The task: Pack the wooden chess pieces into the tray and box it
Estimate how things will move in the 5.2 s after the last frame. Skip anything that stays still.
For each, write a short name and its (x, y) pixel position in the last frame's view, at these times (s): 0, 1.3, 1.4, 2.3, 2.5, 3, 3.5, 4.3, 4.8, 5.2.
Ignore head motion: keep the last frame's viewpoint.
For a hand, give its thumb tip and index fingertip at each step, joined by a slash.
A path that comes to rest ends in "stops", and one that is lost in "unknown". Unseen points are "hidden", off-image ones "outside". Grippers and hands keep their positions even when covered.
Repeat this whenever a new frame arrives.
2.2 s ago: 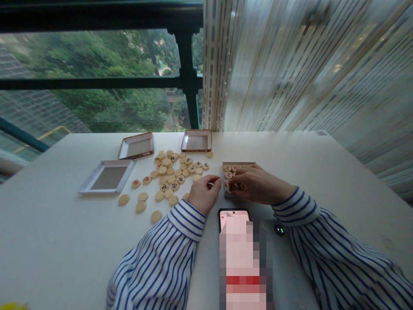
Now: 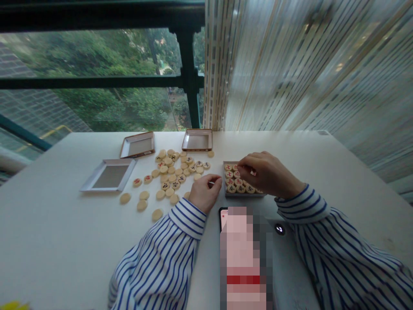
left hand: (222, 180)/(222, 181) (214, 178)/(214, 174) (208, 176)/(208, 171) (167, 169)/(169, 165) (165, 171)/(167, 168) (163, 172)/(166, 169) (163, 172)/(166, 170) (162, 172)/(165, 170) (161, 173)/(165, 170) (165, 178)/(168, 174)
right hand: (241, 169)/(240, 172) (239, 169)/(237, 169) (239, 169)/(237, 170) (220, 176)/(218, 175) (206, 172)/(206, 171) (188, 160)/(190, 157) (194, 157)/(196, 157) (193, 168)/(191, 167) (196, 172)/(198, 172) (195, 171)/(199, 172)

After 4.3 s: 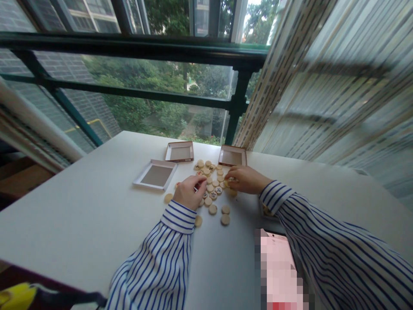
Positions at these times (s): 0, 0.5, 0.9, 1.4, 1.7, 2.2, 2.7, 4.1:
round wooden chess piece with red character: (213, 209) (213, 209) (213, 209) (213, 209) (213, 209) (213, 207) (212, 189) (219, 193)
left hand: (206, 182)/(207, 180) (205, 182)/(206, 179) (207, 187)/(208, 184) (212, 212)/(216, 201) (213, 213)/(215, 203) (214, 211)/(216, 203) (215, 194)/(214, 184) (217, 191)/(218, 191)
right hand: (230, 183)/(225, 181) (232, 187)/(231, 187) (231, 186)/(233, 187) (230, 193)/(227, 193) (230, 199)/(227, 199) (229, 196)/(226, 197) (230, 196)/(226, 197) (223, 200)/(219, 191)

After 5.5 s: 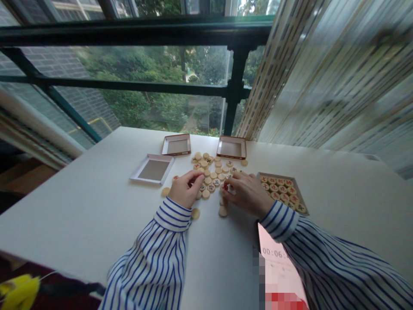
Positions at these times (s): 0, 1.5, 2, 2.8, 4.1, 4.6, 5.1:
round wooden chess piece with black character: (223, 202) (223, 195) (224, 184) (222, 185) (215, 206) (214, 209) (214, 209)
left hand: (205, 176)/(205, 175) (207, 178)/(208, 176) (215, 186)/(216, 178) (219, 190)/(220, 183) (214, 202)/(214, 202) (213, 203)/(215, 203) (212, 198)/(214, 197)
right hand: (224, 191)/(228, 189) (226, 199)/(221, 194) (227, 189)/(219, 186) (225, 190)/(221, 191) (226, 190)/(224, 189) (225, 195)/(223, 194) (226, 213)/(221, 205)

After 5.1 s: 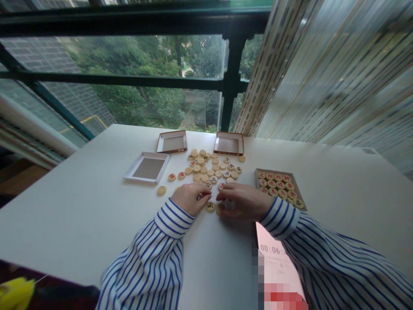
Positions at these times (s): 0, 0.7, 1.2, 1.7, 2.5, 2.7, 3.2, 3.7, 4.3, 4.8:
round wooden chess piece with red character: (219, 208) (220, 200) (220, 185) (221, 185) (198, 185) (185, 192) (177, 210) (180, 212) stops
round wooden chess piece with red character: (191, 212) (191, 212) (191, 212) (191, 212) (191, 212) (191, 212) (191, 212) (192, 212) (190, 198) (196, 187)
left hand: (209, 195)/(211, 195) (209, 187)/(210, 186) (211, 185)/(213, 180) (219, 194)/(220, 181) (200, 191)/(198, 180) (186, 197)/(184, 187) (179, 213)/(177, 205) (182, 214)/(181, 207) (178, 208)/(178, 197) (183, 185)/(188, 178)
right hand: (223, 211)/(218, 203) (223, 205)/(219, 202) (223, 187)/(216, 188) (223, 186)/(218, 188) (229, 173)/(224, 176) (235, 164)/(232, 167) (214, 192)/(211, 189) (197, 217)/(195, 210) (193, 207)/(192, 205) (198, 187)/(198, 186)

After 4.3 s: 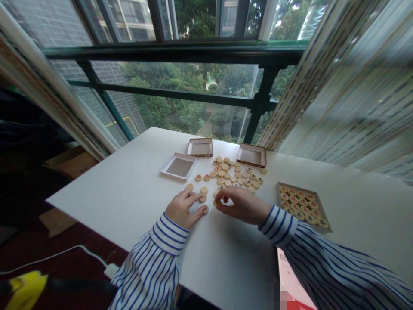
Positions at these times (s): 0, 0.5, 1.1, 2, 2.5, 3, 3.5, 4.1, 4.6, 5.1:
round wooden chess piece with red character: (216, 198) (225, 188) (225, 191) (236, 198) (236, 202) stops
round wooden chess piece with red character: (217, 194) (217, 194) (217, 194) (217, 194) (218, 194) (218, 194) (217, 185) stops
left hand: (204, 205)/(204, 196) (213, 184)/(217, 180) (225, 197)/(225, 186) (209, 193)/(209, 188) (218, 197)/(218, 190) (217, 196)/(218, 191) (218, 187)/(218, 181) (216, 181)/(214, 178) stops
right hand: (218, 206)/(217, 205) (228, 188)/(225, 188) (228, 189)/(225, 189) (237, 196)/(234, 199) (239, 198)/(237, 201) (238, 199)/(237, 203) (237, 192)/(234, 195) (237, 190)/(233, 191) (233, 193)/(230, 195) (233, 194)/(229, 195)

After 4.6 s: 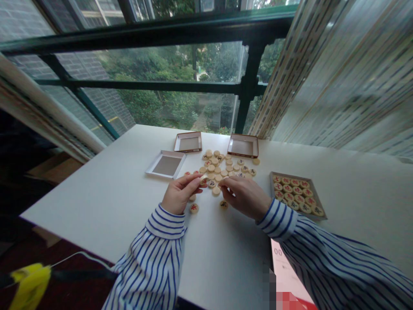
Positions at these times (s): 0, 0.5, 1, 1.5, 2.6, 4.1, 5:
round wooden chess piece with red character: (203, 180) (202, 180) (204, 182) (207, 195) stops
round wooden chess piece: (216, 191) (216, 191) (216, 191) (217, 190) (217, 190) (215, 183) (216, 193)
left hand: (203, 179)/(203, 175) (199, 178)/(201, 173) (206, 183)/(202, 177) (208, 191)/(209, 190) (206, 189)/(207, 189) (210, 188)/(210, 177) (197, 192)/(189, 193)
right hand: (224, 188)/(221, 190) (223, 189)/(220, 190) (228, 183)/(226, 184) (218, 193)/(220, 191) (217, 195)/(219, 190) (216, 182)/(214, 185) (218, 191)/(220, 194)

